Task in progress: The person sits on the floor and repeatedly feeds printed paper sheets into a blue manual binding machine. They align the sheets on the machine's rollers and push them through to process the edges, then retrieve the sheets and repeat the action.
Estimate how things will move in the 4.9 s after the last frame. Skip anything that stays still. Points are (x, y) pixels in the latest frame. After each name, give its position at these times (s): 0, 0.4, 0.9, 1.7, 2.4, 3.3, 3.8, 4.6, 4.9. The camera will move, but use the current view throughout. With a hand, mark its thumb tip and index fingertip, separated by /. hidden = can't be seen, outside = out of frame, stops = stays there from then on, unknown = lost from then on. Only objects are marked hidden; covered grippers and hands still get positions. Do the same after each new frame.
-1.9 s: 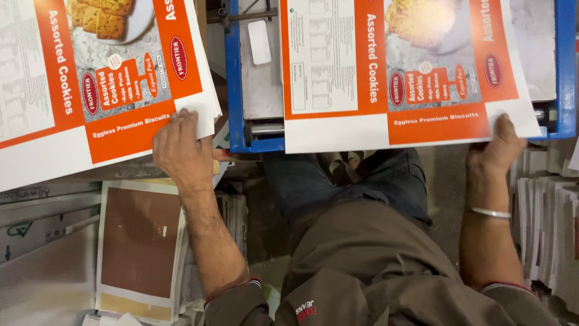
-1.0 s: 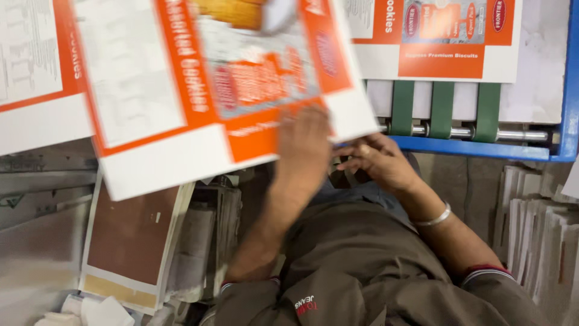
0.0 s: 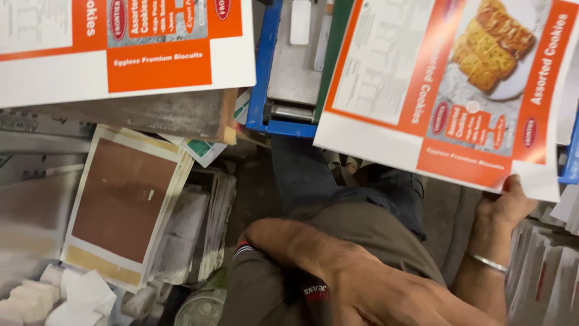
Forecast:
orange printed cookie packaging sheet: (452, 81) (445, 102) (474, 61) (469, 21) (469, 21) hidden hidden hidden hidden
orange printed cookie packaging sheet: (122, 36) (122, 36) (122, 36) (139, 31) (314, 53) (452, 79) (466, 58) outside outside
orange printed cookie packaging sheet: hidden hidden hidden hidden outside outside outside (248, 13) (305, 47)
left hand: outside outside (250, 102)/(227, 64) (228, 47)/(228, 40) (364, 150)/(363, 109) (240, 80)/(238, 59) (240, 96)/(245, 71) (302, 116)/(307, 84) (369, 156)/(362, 114)
right hand: (513, 177)/(529, 163) (499, 206)/(518, 193) (508, 150)/(519, 139) (446, 123)/(432, 115) (424, 96)/(422, 78) (514, 179)/(528, 166) (516, 128)/(521, 118) (404, 137)/(389, 124) (421, 121)/(422, 100)

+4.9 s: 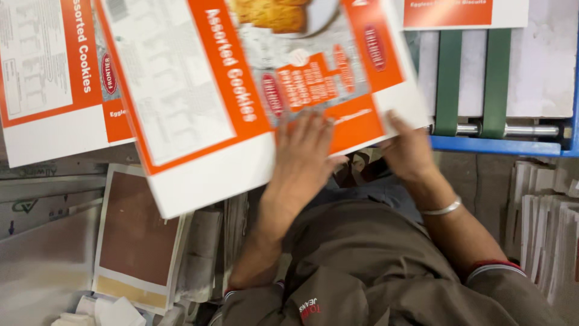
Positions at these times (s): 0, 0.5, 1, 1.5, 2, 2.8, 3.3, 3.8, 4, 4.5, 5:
orange printed cookie packaging sheet: (253, 72) (426, 50) (417, 77) (414, 52) (407, 37) (407, 37) hidden hidden hidden hidden hidden
orange printed cookie packaging sheet: (54, 68) (54, 68) (54, 68) (54, 68) (117, 46) (309, 64) (421, 57) (414, 65) (419, 56) (442, 24) (442, 24)
orange printed cookie packaging sheet: hidden hidden hidden hidden hidden (110, 49) (110, 49) (110, 49) (110, 49) (110, 49) (226, 60)
left hand: (343, 159)/(328, 120) (217, 116)/(207, 96) (218, 119)/(199, 99) (214, 118)/(201, 107) (194, 126)/(189, 106) (297, 145)/(281, 114) (217, 117)/(207, 97) (221, 114)/(201, 94) (213, 115)/(202, 99) (205, 126)/(198, 105) (348, 152)/(346, 117)
right hand: (391, 115)/(391, 93) (525, 110)/(545, 88) (508, 164)/(528, 146) (490, 107)/(490, 97) (435, 124)/(425, 118) (456, 104)/(455, 86) (528, 134)/(544, 115) (512, 146)/(522, 127) (515, 121)/(525, 110) (445, 123)/(434, 117) (355, 138)/(342, 121)

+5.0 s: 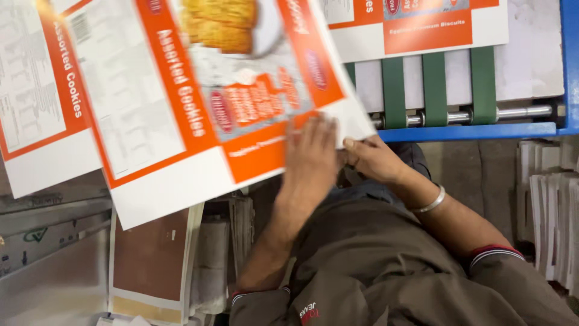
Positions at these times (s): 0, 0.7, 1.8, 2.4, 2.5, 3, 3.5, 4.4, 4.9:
orange printed cookie packaging sheet: (199, 81) (403, 46) (397, 50) (387, 27) (387, 27) (387, 27) hidden hidden hidden
orange printed cookie packaging sheet: (41, 95) (41, 95) (41, 95) (72, 81) (82, 87) (231, 93) (400, 48) (386, 45) (360, 17)
left hand: (339, 153)/(333, 119) (207, 127)/(188, 107) (198, 131)/(190, 118) (141, 122)/(133, 103) (180, 126)/(171, 102) (309, 149)/(291, 115) (202, 124)/(190, 105) (202, 126)/(193, 113) (200, 125)/(185, 107)
right hand: (344, 139)/(330, 123) (511, 98)/(531, 75) (487, 92)/(495, 78) (419, 113)/(407, 107) (402, 114)/(390, 106) (404, 98)/(400, 76) (516, 102)/(530, 76) (495, 94)/(504, 78) (418, 117)/(409, 112)

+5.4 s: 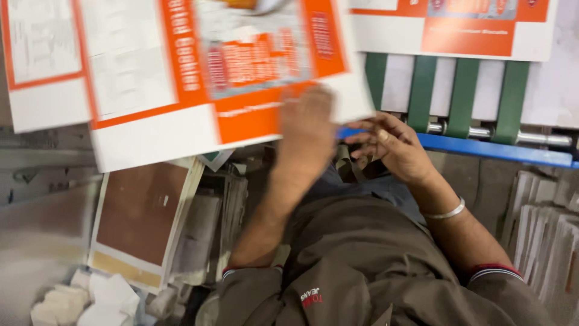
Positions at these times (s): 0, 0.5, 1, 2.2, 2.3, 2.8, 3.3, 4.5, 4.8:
orange printed cookie packaging sheet: (217, 59) (351, 71) (444, 62) (471, 9) (471, 9) (471, 9) hidden hidden hidden
orange printed cookie packaging sheet: (43, 54) (43, 54) (43, 54) (147, 1) (141, 6) (302, 18) (421, 57) (449, 37) (472, 1)
left hand: (330, 130)/(329, 100) (282, 117)/(250, 78) (223, 92)/(214, 76) (211, 104)/(207, 80) (184, 87)/(180, 68) (373, 154)/(370, 114) (243, 99)/(223, 68) (224, 97)/(219, 80) (227, 100)/(217, 76)
right hand: (382, 129)/(365, 114) (505, 100)/(508, 78) (544, 152)/(560, 128) (458, 124)/(448, 117) (450, 124)/(438, 118) (381, 117)/(374, 98) (520, 114)/(540, 95) (504, 106)/(508, 96) (465, 118)/(455, 111)

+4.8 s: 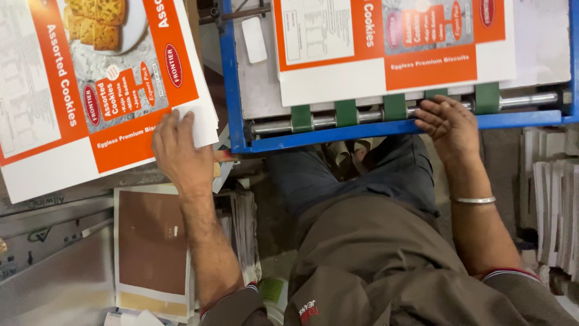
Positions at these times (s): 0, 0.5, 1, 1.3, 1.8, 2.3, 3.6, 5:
orange printed cookie packaging sheet: (90, 77) (75, 75) (230, 84) (363, 61) (408, 68) (405, 44) (411, 1) hidden
orange printed cookie packaging sheet: hidden (85, 97) (85, 97) (85, 97) (85, 97) (85, 97) (228, 79) (402, 45)
left hand: (206, 132)/(190, 113) (145, 115)/(140, 109) (335, 159)/(319, 120) (249, 125)/(211, 99) (199, 121)/(193, 110) (202, 119)/(195, 113) (344, 160)/(330, 120) (204, 117)/(195, 107)
right hand: (447, 103)/(436, 97) (407, 113)/(396, 106) (377, 105)/(370, 89) (497, 88)/(502, 62) (519, 137)/(528, 115) (515, 81)/(527, 65) (385, 108)/(376, 96) (504, 85)/(508, 69)

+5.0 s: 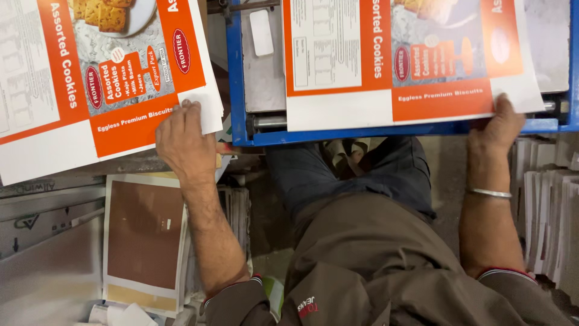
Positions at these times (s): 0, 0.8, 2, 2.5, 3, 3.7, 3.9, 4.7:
orange printed cookie packaging sheet: (405, 50) (424, 17) hidden hidden hidden hidden hidden hidden
orange printed cookie packaging sheet: (90, 68) (194, 80) (404, 76) (403, 51) (409, 24) (409, 24) (409, 24) hidden
orange printed cookie packaging sheet: hidden (85, 65) (85, 65) (85, 65) (85, 65) (229, 79) (292, 78) (396, 71)
left hand: (205, 114)/(196, 103) (313, 127)/(310, 101) (200, 112)/(195, 100) (200, 114)/(195, 103) (201, 126)/(186, 101) (351, 153)/(339, 111) (281, 132)/(259, 98) (199, 110)/(193, 97)
right hand: (503, 95)/(508, 79) (368, 129)/(351, 115) (500, 155)/(516, 135) (500, 102)/(508, 89) (453, 111)/(447, 103) (369, 110)/(363, 89) (444, 96)/(445, 70) (504, 154)/(515, 133)

